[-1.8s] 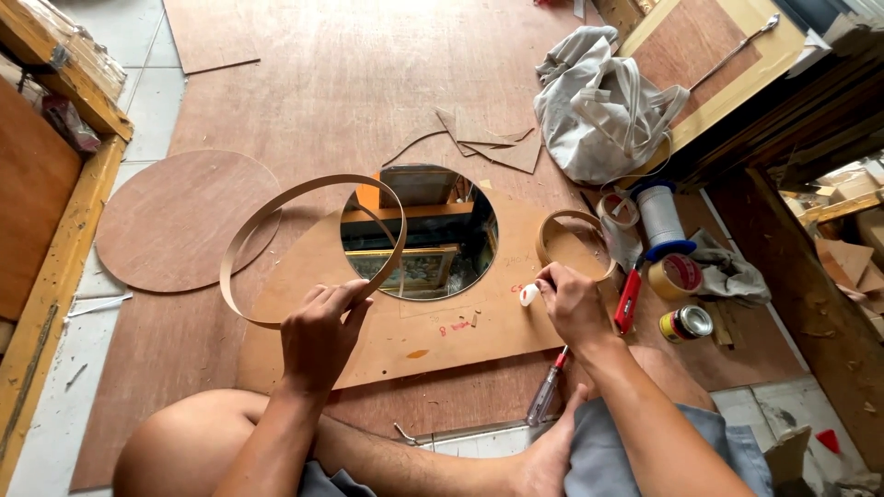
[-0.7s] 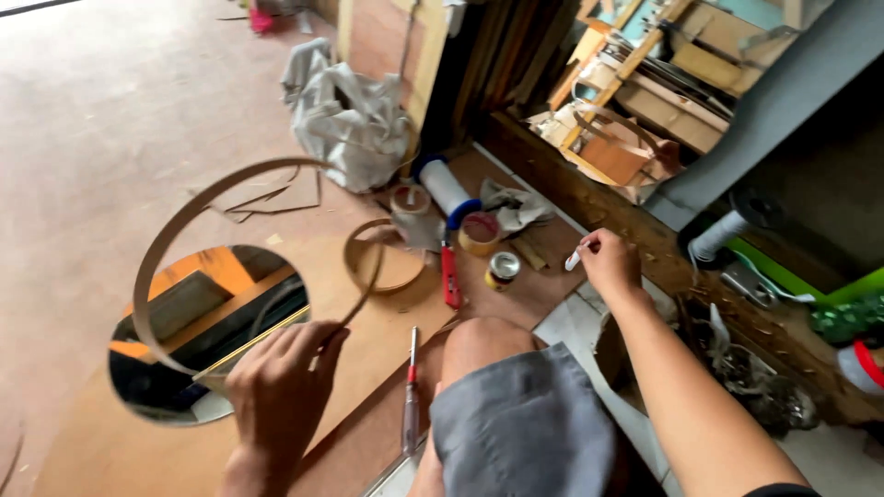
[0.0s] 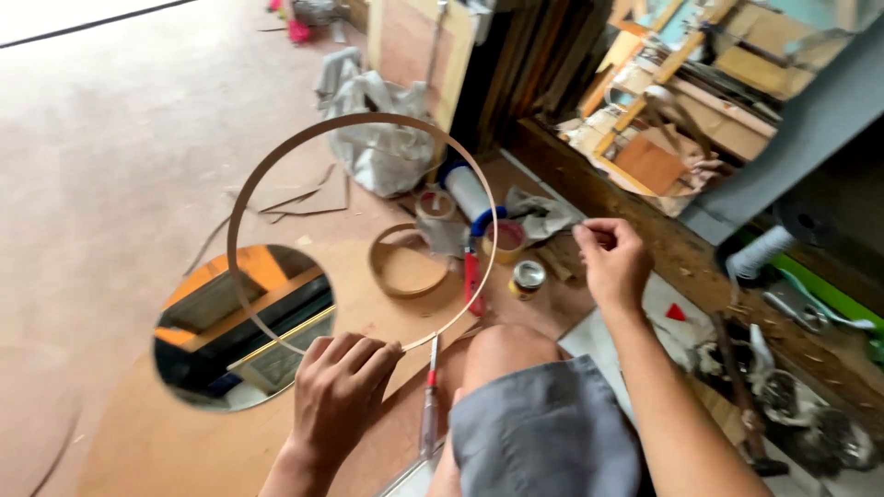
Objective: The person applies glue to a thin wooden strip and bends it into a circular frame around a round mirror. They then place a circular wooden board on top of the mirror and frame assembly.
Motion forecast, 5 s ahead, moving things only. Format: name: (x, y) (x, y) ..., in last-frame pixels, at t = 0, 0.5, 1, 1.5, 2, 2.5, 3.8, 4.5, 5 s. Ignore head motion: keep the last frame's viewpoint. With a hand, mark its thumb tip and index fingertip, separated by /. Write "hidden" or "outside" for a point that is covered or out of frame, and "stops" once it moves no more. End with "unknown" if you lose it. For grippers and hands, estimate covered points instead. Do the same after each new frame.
large thin wooden hoop: (362, 236) (118, 390) (199, 331) (201, 313) (265, 307) (267, 317) (185, 316) (168, 340) (180, 327)
left hand: (397, 343)/(391, 362) (218, 448)/(222, 452) (264, 433)/(239, 425) (223, 421)/(247, 420) (233, 425)/(256, 421) (222, 432)/(239, 416) (229, 429)/(239, 416) (241, 415)/(247, 413) (246, 421)/(252, 412)
right hand: (581, 228)/(586, 228) (289, 365)/(285, 370) (299, 376)/(298, 383) (315, 375)/(312, 370) (292, 375)/(314, 377) (345, 337)/(338, 345) (287, 423)/(299, 391) (250, 444)/(247, 394) (304, 363)/(294, 387)

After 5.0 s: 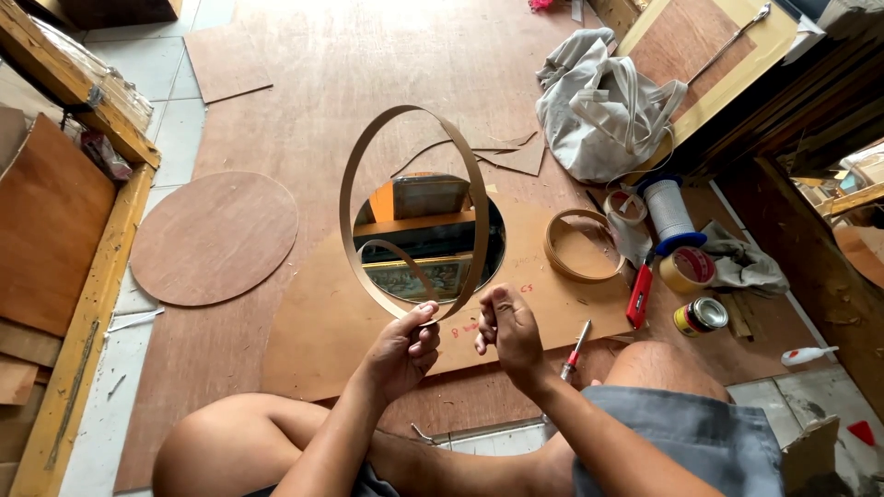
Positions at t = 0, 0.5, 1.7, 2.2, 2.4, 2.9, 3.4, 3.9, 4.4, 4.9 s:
large thin wooden hoop: (414, 214) (414, 217) (451, 246) (445, 238) (446, 237) (453, 242) (453, 243) (452, 243) (450, 241) (443, 235)
left hand: (430, 310)/(436, 306) (433, 312)/(443, 312) (432, 299)/(431, 292) (421, 290)/(420, 289) (422, 291)/(421, 289) (440, 297)/(438, 293) (441, 296)/(438, 293) (439, 297)/(438, 294) (436, 294)/(434, 293) (415, 284)/(413, 285)
right hand: (498, 287)/(480, 302) (517, 281)/(480, 321) (501, 296)/(486, 276) (529, 278)/(524, 275) (535, 281)/(517, 328) (477, 280)/(482, 313) (481, 279)/(477, 321) (484, 288)/(485, 314) (482, 279)/(480, 319) (537, 269)/(527, 284)

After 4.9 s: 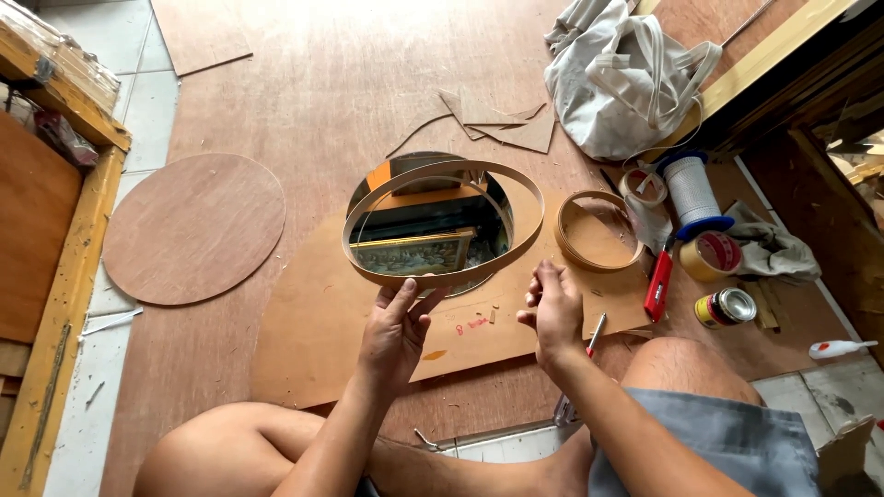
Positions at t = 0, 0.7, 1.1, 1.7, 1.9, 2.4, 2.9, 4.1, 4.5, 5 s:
large thin wooden hoop: (442, 224) (449, 227) (447, 228) (447, 233) (446, 231) (432, 202) (361, 198) (482, 208) (677, 205) outside
round mirror: (430, 224) (430, 224) (430, 224) (430, 224) (430, 224) (430, 224) (426, 226) (482, 198) (751, 188) outside
left hand: (412, 279)/(410, 279) (422, 283)/(417, 286) (422, 283)/(416, 287) (438, 293)/(432, 294) (437, 289)/(433, 295) (420, 297)/(414, 286) (382, 281)/(373, 266) (435, 311)/(435, 284) (614, 328)/(604, 306) (862, 327)/(849, 304)
right hand: (546, 259)/(535, 276) (496, 259)/(483, 266) (492, 266)/(487, 277) (476, 279)/(475, 302) (475, 279)/(471, 301) (453, 301)/(461, 284) (486, 210)/(478, 215) (550, 95)/(541, 106) outside outside

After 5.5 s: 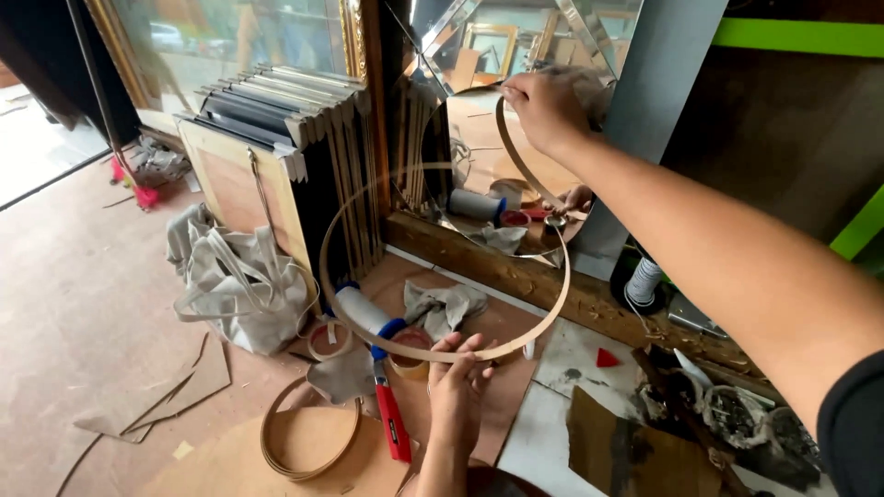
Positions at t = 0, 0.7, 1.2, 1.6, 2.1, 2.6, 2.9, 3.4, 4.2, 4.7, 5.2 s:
large thin wooden hoop: (445, 261) (462, 267) (86, 447) outside outside outside outside outside stops
round mirror: (522, 171) (502, 177) (502, 177) hidden hidden hidden hidden hidden hidden hidden hidden
left hand: (470, 355)/(458, 338) (467, 367)/(452, 348) outside outside outside outside outside outside outside outside outside
right hand: (505, 90)/(502, 88) (482, 90)/(507, 133) outside outside outside outside outside outside outside outside (236, 488)/outside

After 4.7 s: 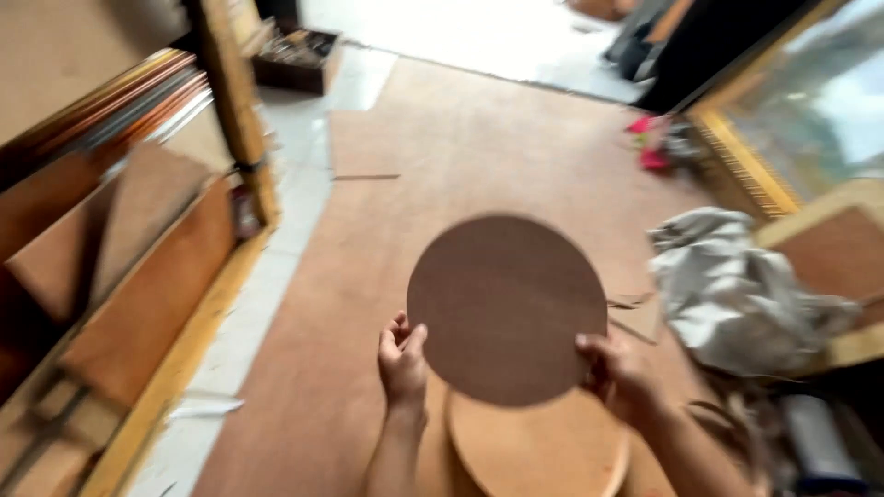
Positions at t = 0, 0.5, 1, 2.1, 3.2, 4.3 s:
large thin wooden hoop: (536, 445) (536, 445) (536, 445) hidden hidden (548, 403)
round plywood board: (507, 309) (609, 395) (566, 407) (566, 411) (544, 412) (544, 409)
left hand: (419, 327)/(404, 315) (487, 378)/(489, 370) (483, 373)/(482, 348) (458, 359)/(467, 339) (469, 391)/(450, 376) (469, 386)/(455, 373)
right hand: (577, 342)/(577, 331) (718, 445)/(709, 461) (657, 445)/(648, 419) (676, 442)/(678, 415) (626, 452)/(630, 428) (626, 454)/(625, 428)

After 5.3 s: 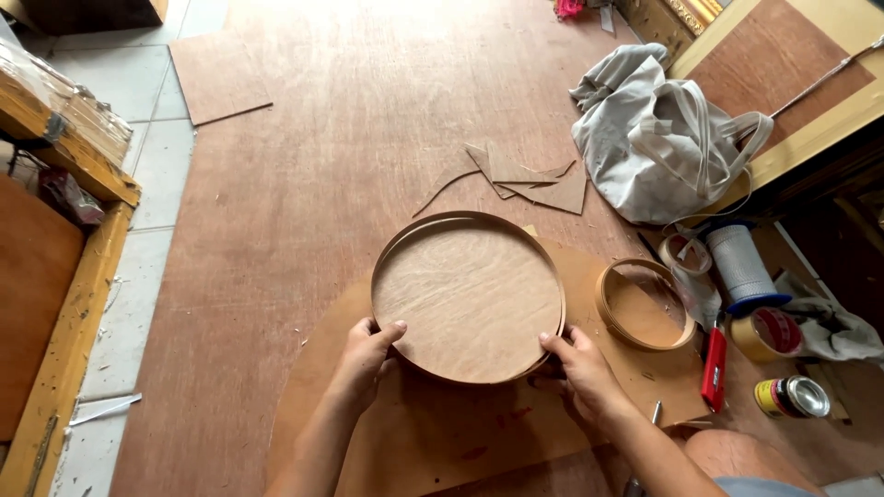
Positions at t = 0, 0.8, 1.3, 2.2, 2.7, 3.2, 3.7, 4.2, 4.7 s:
large thin wooden hoop: (468, 300) (477, 297) (471, 299) (408, 257) (462, 303) (469, 303) (471, 303) (473, 299) (467, 295)
round plywood board: (468, 305) (482, 297) (471, 295) (659, 206) (471, 290) (474, 304) (474, 303) (473, 301) (467, 295)
left hand: (401, 323)/(401, 318) (409, 339)/(407, 304) (378, 316)/(373, 298) (338, 305)/(327, 292) (371, 301)/(366, 295) (371, 304)/(377, 294) (372, 304)/(377, 294) (397, 329)/(377, 295) (391, 325)/(372, 294)
right hand: (542, 334)/(540, 330) (602, 304)/(548, 301) (588, 310)/(547, 301) (647, 297)/(658, 305) (543, 331)/(547, 308) (547, 343)/(550, 319) (547, 343)/(552, 315) (543, 336)/(549, 308) (557, 321)/(552, 299)

